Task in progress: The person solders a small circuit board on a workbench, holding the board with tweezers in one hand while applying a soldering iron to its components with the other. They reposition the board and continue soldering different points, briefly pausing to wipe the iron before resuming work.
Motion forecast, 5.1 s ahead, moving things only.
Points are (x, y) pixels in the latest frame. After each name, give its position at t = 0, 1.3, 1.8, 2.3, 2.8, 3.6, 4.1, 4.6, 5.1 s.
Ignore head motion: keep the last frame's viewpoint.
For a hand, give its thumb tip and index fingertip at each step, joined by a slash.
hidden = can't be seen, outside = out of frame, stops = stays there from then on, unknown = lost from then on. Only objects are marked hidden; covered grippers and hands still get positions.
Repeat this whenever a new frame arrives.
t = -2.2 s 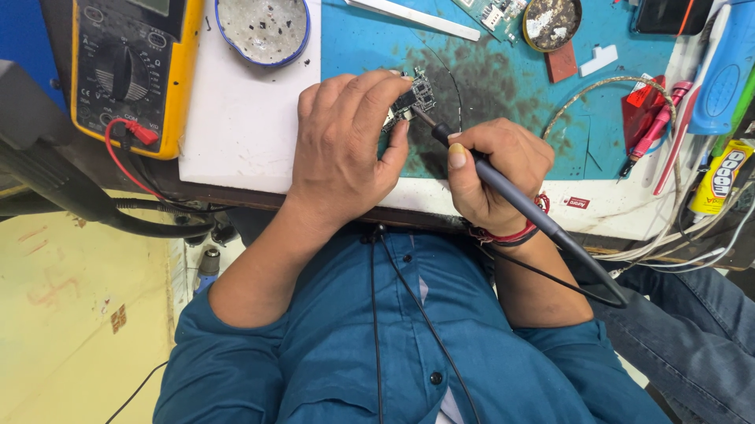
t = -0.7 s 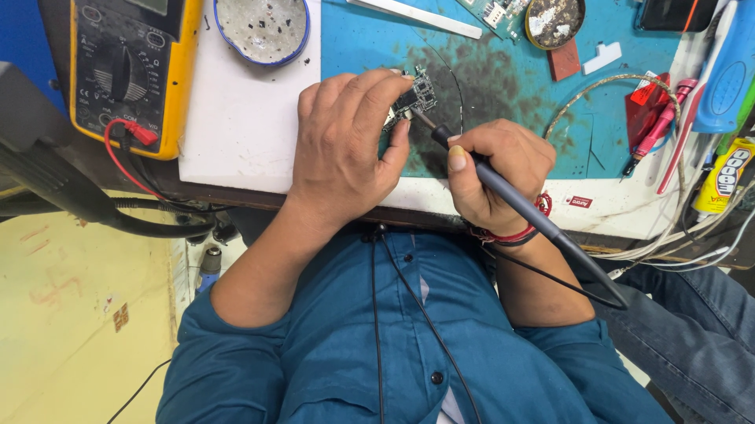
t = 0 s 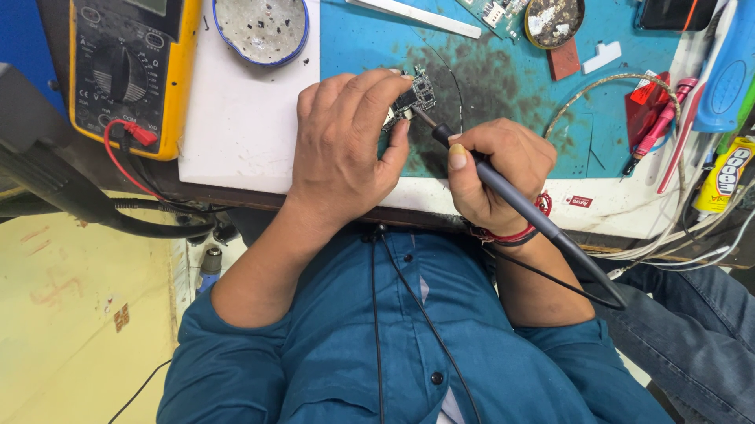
grey soldering iron: (493, 180) (494, 177) (495, 178) (497, 178) (511, 170) (534, 136) (548, 152) (541, 153) (536, 153)
metal tweezers: (415, 13) (415, 13) (415, 13) (415, 13) (415, 13) outside (313, 25) (236, 129) (163, 17)
left hand: (403, 125)/(402, 77) (402, 125)/(402, 78) (403, 126)/(403, 79) (402, 126)/(403, 79) (401, 123)/(401, 75) outside (339, 44)/(332, 4) (301, 91)/(281, 75) outside/(231, 8)
right hand: (453, 142)/(462, 143) (455, 139)/(463, 142) (457, 139)/(466, 142) (459, 137)/(468, 143) (483, 134)/(486, 130) (518, 105)/(515, 91) (543, 134)/(547, 109) (532, 134)/(538, 112) (526, 135)/(533, 114)

